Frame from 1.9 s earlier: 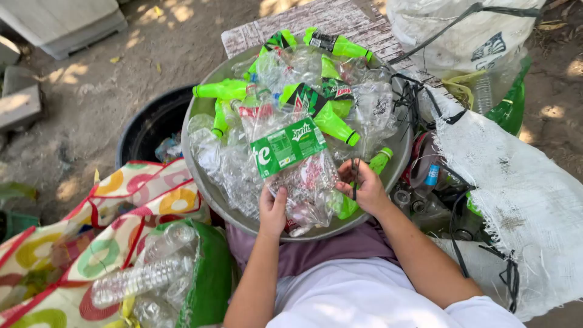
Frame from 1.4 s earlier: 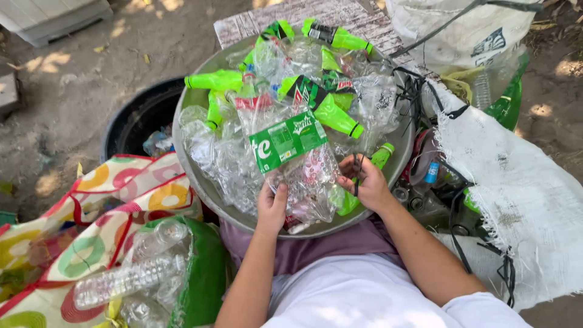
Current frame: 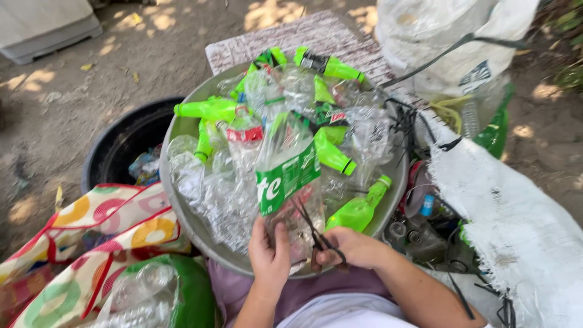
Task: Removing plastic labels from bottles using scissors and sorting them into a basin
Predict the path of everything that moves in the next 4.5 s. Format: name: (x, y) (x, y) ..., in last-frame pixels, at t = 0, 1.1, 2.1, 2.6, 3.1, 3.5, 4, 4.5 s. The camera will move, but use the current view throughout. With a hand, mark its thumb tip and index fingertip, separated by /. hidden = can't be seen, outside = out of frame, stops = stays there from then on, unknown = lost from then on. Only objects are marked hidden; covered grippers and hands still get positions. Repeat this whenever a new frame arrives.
black-handled scissors: (316, 235) (326, 229) stops
left hand: (281, 228)/(279, 213) (278, 230)/(260, 208) (280, 229)/(270, 213) (282, 231)/(268, 210) (281, 231)/(273, 212) stops
right hand: (319, 262)/(320, 266) (325, 252)/(327, 255) (315, 251)/(329, 259) (320, 246)/(327, 254) (324, 250)/(328, 256) (326, 250)/(331, 256) stops

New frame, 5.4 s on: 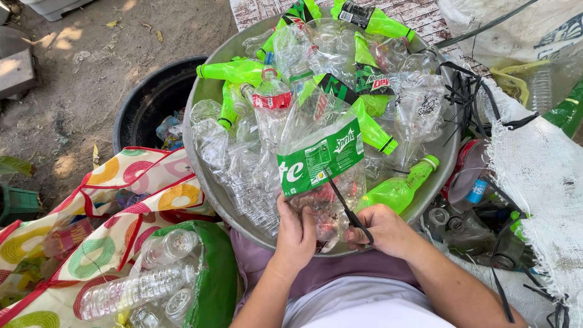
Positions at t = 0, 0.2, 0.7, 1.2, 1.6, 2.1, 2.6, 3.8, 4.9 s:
left hand: (307, 212)/(294, 186) (306, 212)/(295, 186) (305, 211)/(293, 186) (306, 213)/(293, 186) (306, 213)/(293, 187) (309, 213)/(302, 194) (307, 211)/(302, 193) (324, 186)/(315, 179) (311, 180)/(308, 194)
right hand: (347, 237)/(354, 242) (350, 234)/(355, 239) (348, 235)/(353, 239) (345, 233)/(352, 238) (349, 234)/(352, 237) (341, 228)/(360, 238) (342, 231)/(365, 239) (333, 234)/(349, 241) (330, 235)/(345, 244)

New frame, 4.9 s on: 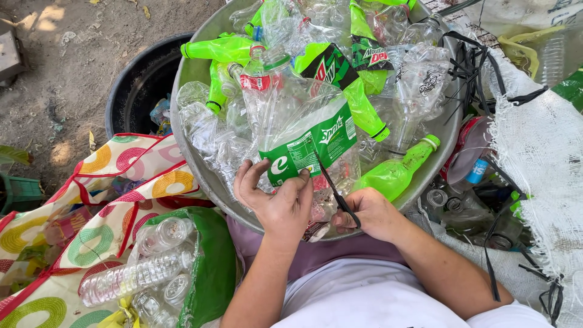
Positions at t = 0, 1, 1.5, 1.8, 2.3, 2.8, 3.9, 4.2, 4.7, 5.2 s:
black-handled scissors: (336, 195) (335, 189) (335, 188) (335, 186) (336, 184) (338, 183) (363, 164) (374, 164) (354, 173) (416, 141)
large clear Sprite bottle: (306, 144) (305, 143) (306, 143) (307, 143) (308, 142) (309, 142) (307, 147) (303, 149) (315, 143) (357, 124)
green Sprite label: (309, 145) (309, 145) (310, 146) (310, 146) (312, 145) (313, 146) (307, 141) (292, 150) (289, 151) (291, 136)
left hand: (306, 167)/(303, 182) (307, 169)/(307, 181) (309, 171)/(308, 184) (310, 172)/(308, 185) (313, 175)/(311, 188) (313, 176)/(312, 190) (279, 179)/(271, 183) (260, 174)/(254, 176) (276, 161)/(273, 154) (257, 147)/(254, 135)
right hand: (329, 221)/(345, 229) (327, 217)/(342, 222) (325, 217)/(340, 220) (325, 216)/(340, 220) (325, 214)/(340, 217) (327, 215)/(342, 216) (349, 183)/(358, 196) (346, 194)/(351, 183) (313, 207)/(333, 156) (387, 148)/(412, 128)

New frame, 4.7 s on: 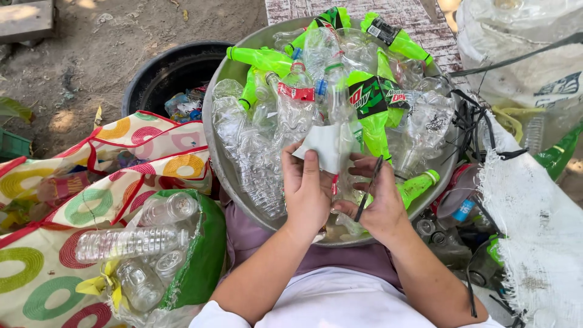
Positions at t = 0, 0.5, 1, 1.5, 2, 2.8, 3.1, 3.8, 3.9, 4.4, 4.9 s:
black-handled scissors: (373, 180) (429, 166) (440, 141) (398, 138) (367, 43) (210, 35) (195, 33) (181, 79) (181, 71) (182, 16) (312, 33)
large clear Sprite bottle: (339, 150) (378, 143) (378, 129) (352, 162) stops
green Sprite label: (324, 146) (336, 130) (295, 85) (292, 39) (265, 39) (127, 65) (166, 76) (195, 93) (206, 107) hidden hidden
left hand: (311, 153)/(308, 147) (301, 134)/(301, 123) (269, 96)/(266, 83) (265, 44)/(265, 19) (199, 1)/outside (61, 75)/(44, 69) (126, 83)/(112, 75) (190, 88)/(190, 90) (181, 89)/(184, 90) (134, 17)/(140, 10) (295, 79)/(277, 28)
right hand: (330, 204)/(356, 163) (401, 168)/(427, 154) (407, 140)/(435, 128) (374, 143)/(397, 126) (324, 113)/(325, 59) (211, 62)/(215, 47) (202, 58)/(208, 46) (202, 85)/(200, 80) (202, 83)/(201, 77) (160, 14)/(170, 35) (315, 7)/(285, 27)

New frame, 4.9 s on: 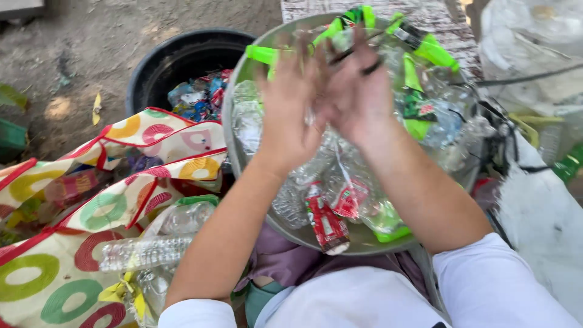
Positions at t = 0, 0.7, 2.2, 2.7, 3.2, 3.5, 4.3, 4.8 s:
black-handled scissors: (357, 56) (548, 163) (402, 104) (394, 176) (433, 201) (429, 198) (399, 212) (415, 219)
green Mountain Dew bottle: (387, 133) (387, 133) (387, 173) (384, 162) (395, 173) (380, 179) (324, 164) (322, 167)
left hand: (336, 107)/(321, 49) (369, 190)/(375, 155) (359, 217)/(350, 178) (353, 215)/(357, 186) (353, 213)/(358, 195) (360, 219)/(365, 203) (341, 201)/(334, 185) (346, 199)/(340, 186)
right hand: (365, 31)/(327, 47) (517, 175)/(503, 132) (392, 129)/(417, 117) (384, 199)/(410, 179) (403, 205)/(421, 183) (392, 215)/(410, 188) (372, 235)/(370, 196) (387, 238)/(381, 201)

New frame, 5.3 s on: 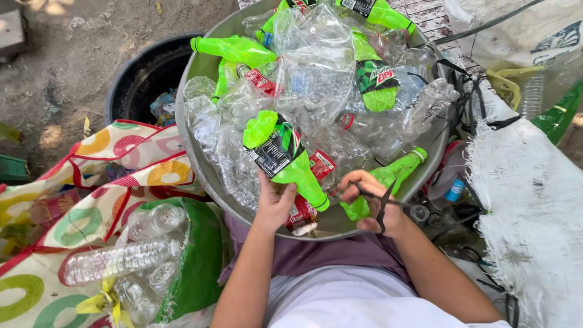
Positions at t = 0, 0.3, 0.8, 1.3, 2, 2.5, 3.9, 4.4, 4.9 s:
black-handled scissors: (383, 200) (354, 208) (336, 195) (327, 198) (327, 195) (326, 203) (313, 218) (312, 213) (311, 213)
green Mountain Dew bottle: (284, 158) (282, 164) (295, 159) (274, 158) (270, 164) stops
left hand: (292, 185)/(277, 159) (294, 198)/(283, 169) (296, 201)/(285, 173) (281, 201)/(265, 177) (276, 200)/(260, 179) (275, 197)/(257, 177) (285, 199)/(275, 180) (287, 198)/(278, 183) (290, 200)/(281, 185)
right hand: (361, 233)/(344, 198) (340, 235)/(333, 205) (324, 206)/(343, 202) (326, 203)/(345, 204) (326, 207)/(347, 205) (324, 224)/(342, 215) (306, 243)/(321, 243) stops

